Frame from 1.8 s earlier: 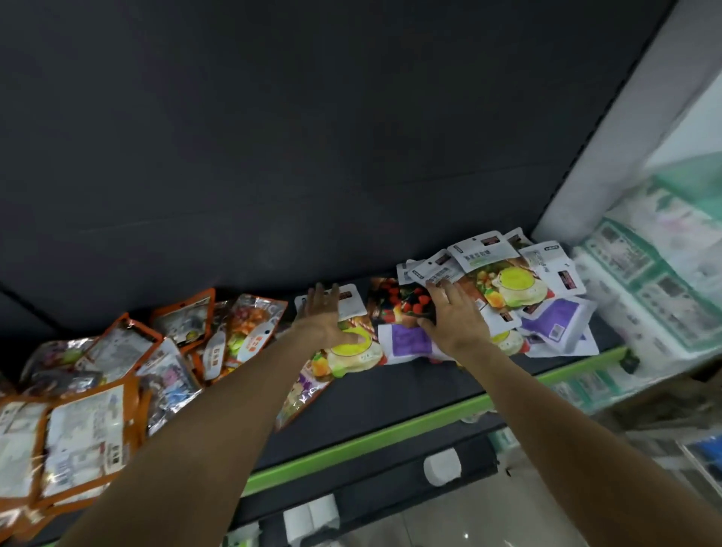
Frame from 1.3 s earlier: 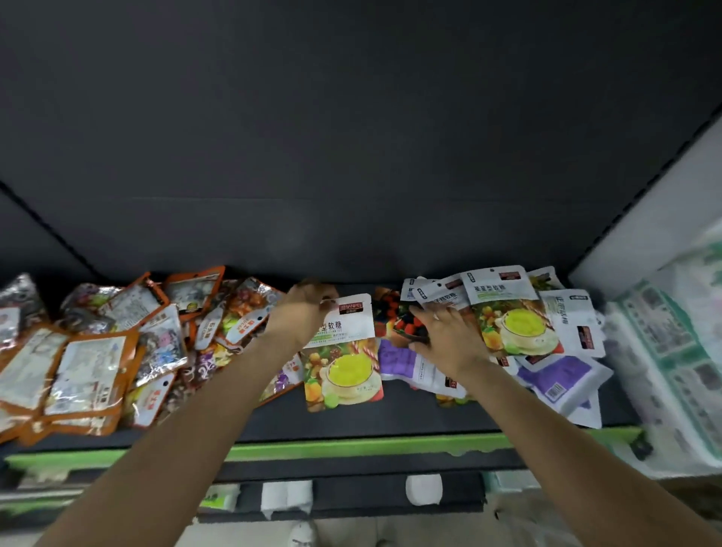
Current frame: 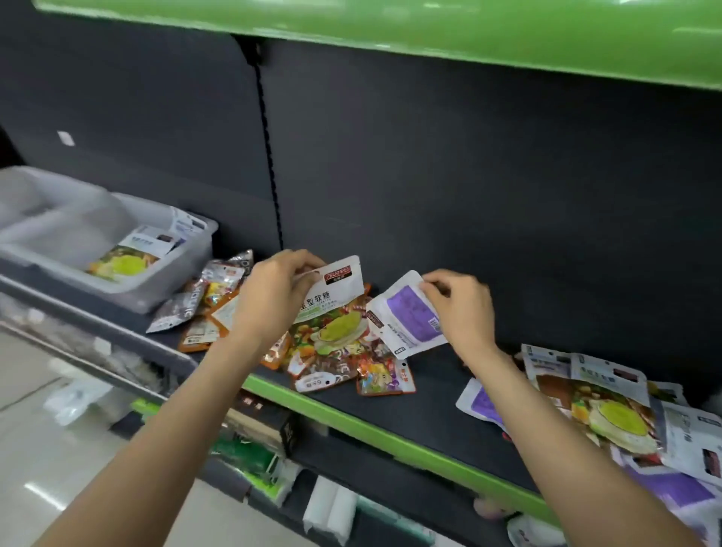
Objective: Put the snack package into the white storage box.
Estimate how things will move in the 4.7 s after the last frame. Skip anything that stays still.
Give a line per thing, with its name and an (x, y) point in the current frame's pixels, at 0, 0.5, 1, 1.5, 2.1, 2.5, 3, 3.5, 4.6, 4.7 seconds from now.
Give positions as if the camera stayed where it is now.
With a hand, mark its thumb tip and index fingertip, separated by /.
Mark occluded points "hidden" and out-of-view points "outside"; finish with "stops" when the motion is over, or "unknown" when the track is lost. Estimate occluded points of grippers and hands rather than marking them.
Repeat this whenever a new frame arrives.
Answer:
white pouch with green cup picture: (329, 310) (32, 285) outside (3, 185) (61, 181) (64, 179) (26, 149) (26, 149) hidden hidden
berry candy pouch with purple back: (408, 315) (178, 276) (106, 201) (111, 185) (129, 199) (137, 205) (133, 233) (131, 226) (132, 197) (129, 206)
left hand: (316, 270)/(322, 266) (38, 245)/(53, 243) outside (35, 170)/(47, 172) (105, 172)/(120, 178) (101, 185)/(122, 168) (94, 191)/(114, 196) (64, 187)/(76, 166) (62, 184)/(79, 178) (70, 190)/(89, 186)
right hand: (424, 282)/(419, 283) (181, 238)/(176, 245) (94, 166)/(94, 172) (94, 151)/(100, 158) (108, 168)/(110, 172) (110, 173)/(112, 178) (69, 198)/(71, 198) (108, 200)/(127, 186) (102, 206)/(115, 200) (108, 217)/(121, 213)

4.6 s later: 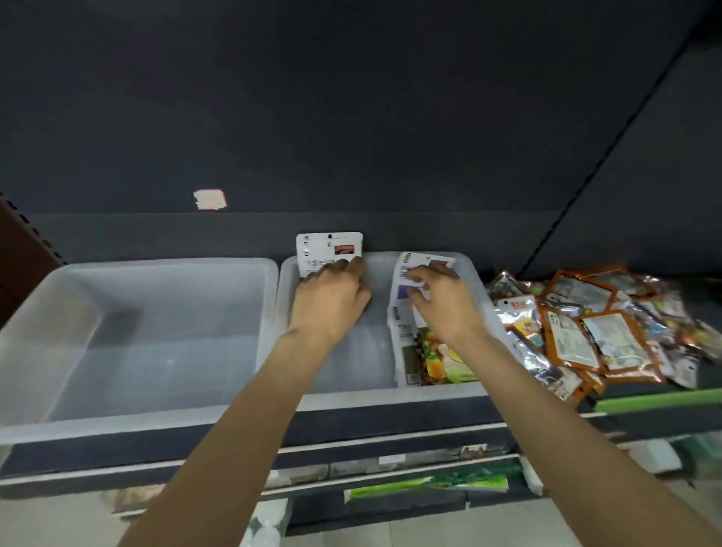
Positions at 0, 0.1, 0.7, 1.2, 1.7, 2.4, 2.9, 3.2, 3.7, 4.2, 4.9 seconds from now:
white pouch with brown panel: hidden hidden outside outside outside outside outside outside outside outside (485, 312)
white pouch with green cup picture: hidden hidden outside outside outside outside outside outside outside outside (563, 275)
left hand: (361, 276)/(359, 258) (416, 283)/(415, 265) outside outside outside outside outside outside outside outside (435, 272)/(433, 276)
right hand: (412, 286)/(407, 271) (459, 300)/(451, 286) outside outside outside outside outside outside outside outside (549, 219)/(562, 225)

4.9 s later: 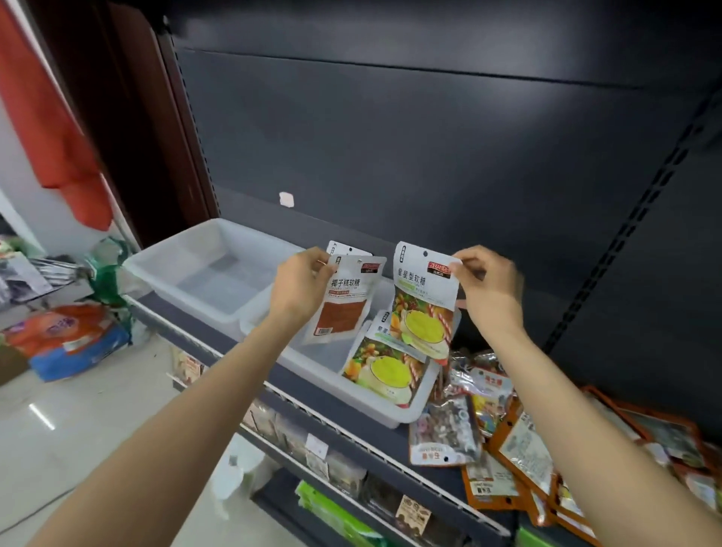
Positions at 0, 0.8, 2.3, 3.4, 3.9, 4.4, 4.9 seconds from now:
white pouch with brown panel: (344, 299) (318, 270) (319, 248) hidden hidden hidden hidden
white pouch with green cup picture: (423, 302) (346, 283) (337, 288) stops
left hand: (329, 260)/(332, 265) (314, 260)/(322, 258) (389, 300)/(400, 294) outside outside outside outside
right hand: (451, 263)/(447, 265) (365, 258)/(358, 256) (415, 341)/(423, 329) outside outside outside outside

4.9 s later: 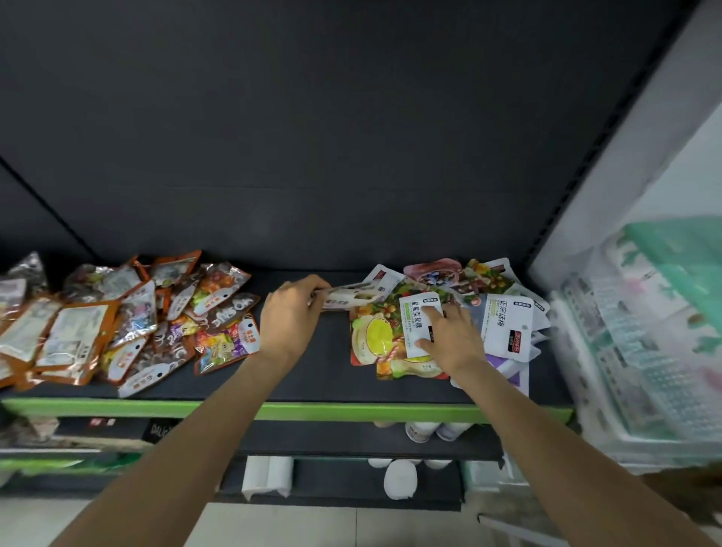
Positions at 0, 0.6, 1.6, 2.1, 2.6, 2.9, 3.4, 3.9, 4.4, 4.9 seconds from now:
berry candy pouch with purple back: (350, 297) (317, 299) outside outside outside outside outside stops
white pouch with green cup picture: (397, 327) (383, 312) outside outside outside outside outside outside outside outside
left hand: (320, 288)/(325, 285) (298, 270)/(297, 262) outside outside outside outside outside outside outside outside
right hand: (417, 338)/(426, 303) (402, 291)/(401, 291) outside outside outside outside outside outside outside outside

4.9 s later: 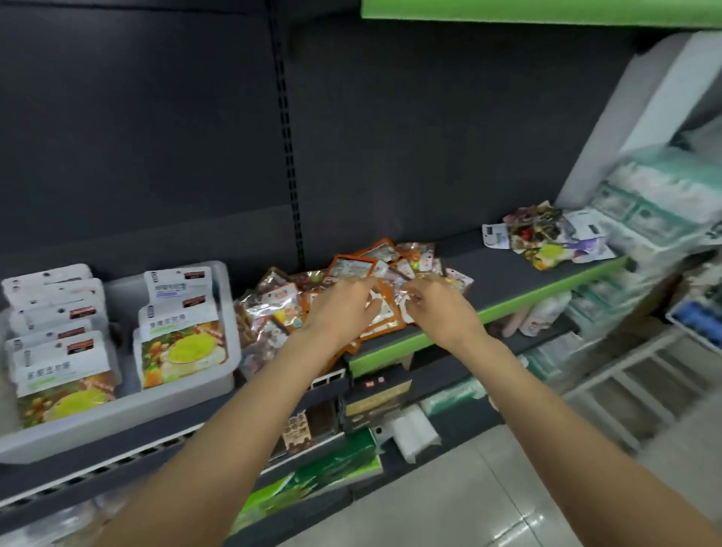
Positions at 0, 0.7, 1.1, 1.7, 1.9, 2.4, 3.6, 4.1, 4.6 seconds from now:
berry candy pouch with purple back: (507, 237) (507, 237) (507, 237) (507, 237) (506, 239) (545, 217) (509, 231) (340, 328) (76, 339)
white dried plum pouch: (581, 223) (581, 223) (581, 223) (566, 225) (556, 229) (558, 230) (538, 207) (388, 277) (156, 277)
left hand: (378, 292)/(380, 285) (535, 231)/(533, 230) (537, 226)/(531, 229) (521, 239)/(486, 230) (517, 242)/(484, 233) (541, 200)/(541, 199) (495, 206)/(502, 205) (299, 288)/(309, 289) (17, 299)/(34, 298)
right hand: (407, 297)/(400, 283) (567, 245)/(557, 238) (573, 232)/(563, 229) (558, 233)/(551, 213) (559, 234)/(552, 213) (568, 229)/(561, 214) (516, 192)/(515, 194) (364, 244)/(360, 247) (134, 249)/(128, 252)

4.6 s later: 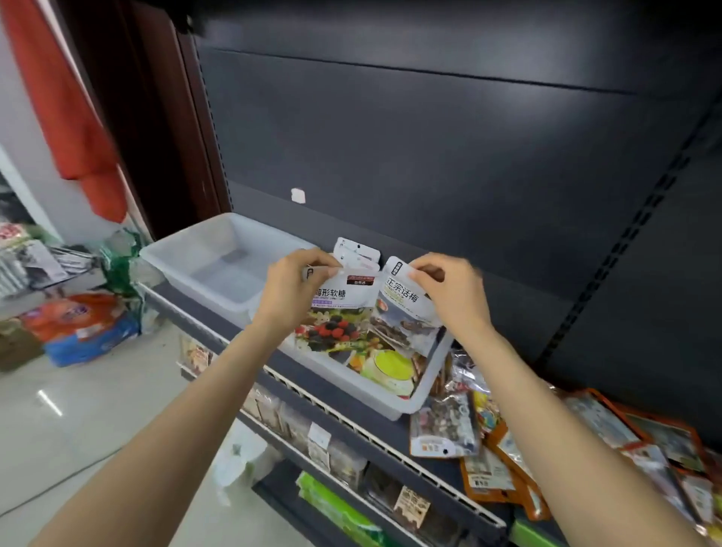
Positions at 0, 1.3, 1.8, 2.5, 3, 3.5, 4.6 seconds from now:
berry candy pouch with purple back: (337, 311) (314, 315) (314, 315) (314, 315) hidden hidden hidden
white dried plum pouch: (407, 306) (296, 250) (287, 238) (289, 301) (294, 297) hidden hidden
left hand: (332, 266)/(338, 271) (282, 305)/(298, 269) (281, 306)/(297, 268) (285, 297)/(297, 271) (359, 299)/(371, 290) outside outside
right hand: (410, 272)/(404, 272) (316, 243)/(318, 240) (315, 228)/(315, 225) (309, 292)/(314, 279) (395, 331)/(407, 316) outside outside

